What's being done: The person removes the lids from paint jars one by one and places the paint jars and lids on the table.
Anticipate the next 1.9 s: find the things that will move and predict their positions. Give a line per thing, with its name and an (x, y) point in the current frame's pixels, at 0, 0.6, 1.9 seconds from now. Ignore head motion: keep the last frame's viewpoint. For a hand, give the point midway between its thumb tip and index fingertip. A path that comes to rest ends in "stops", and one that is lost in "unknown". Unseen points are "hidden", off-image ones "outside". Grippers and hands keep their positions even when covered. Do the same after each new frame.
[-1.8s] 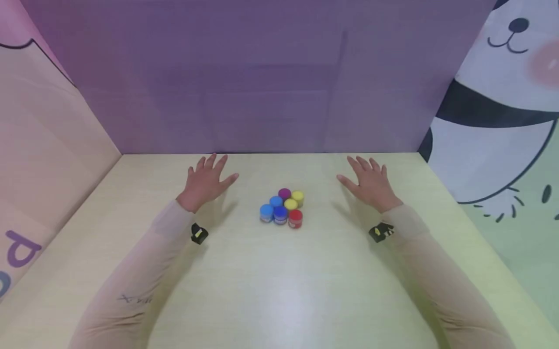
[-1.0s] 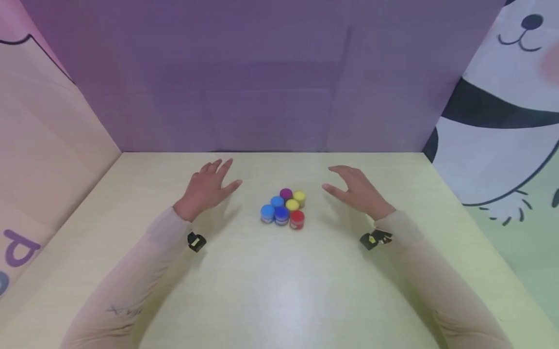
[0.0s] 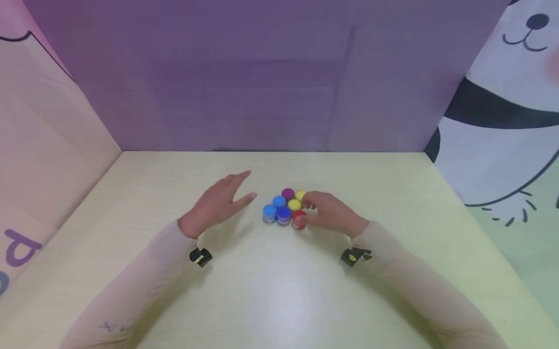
red paint jar: (299, 224) (299, 223) (294, 243)
red jar lid: (298, 216) (299, 217) (294, 238)
left hand: (253, 183) (262, 199) (287, 240)
right hand: (299, 214) (297, 220) (290, 243)

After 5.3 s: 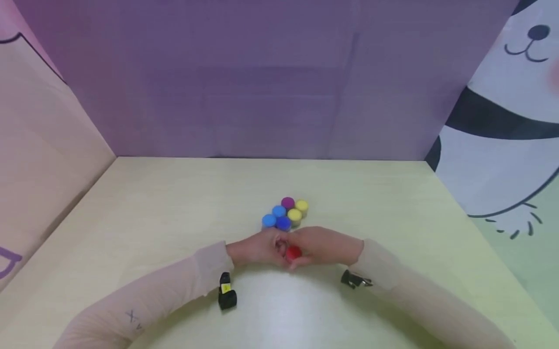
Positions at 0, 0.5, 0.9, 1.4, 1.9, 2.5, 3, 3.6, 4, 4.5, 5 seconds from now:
right hand: (284, 255) (298, 260) (295, 257) (292, 258) (292, 254) (296, 257) stops

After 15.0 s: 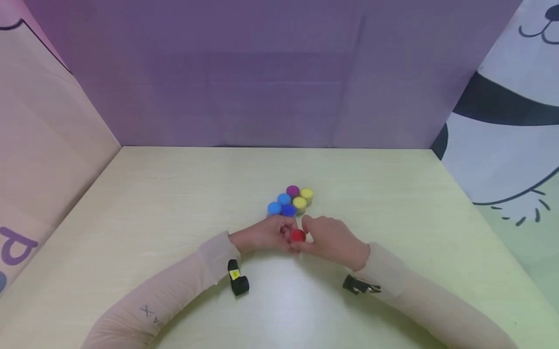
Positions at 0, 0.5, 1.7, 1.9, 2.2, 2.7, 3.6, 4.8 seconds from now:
red paint jar: (297, 239) (296, 241) (282, 238) (278, 237) (270, 233) (260, 225) (243, 207) (236, 193)
red jar lid: (298, 236) (298, 235) (320, 223) (323, 220) (330, 212) (340, 201) (343, 193) hidden
left hand: (299, 245) (299, 244) (285, 243) (281, 241) (272, 238) (264, 230) (247, 212) (238, 198)
right hand: (301, 242) (301, 240) (323, 226) (326, 222) (332, 215) (343, 204) (347, 197) (313, 196)

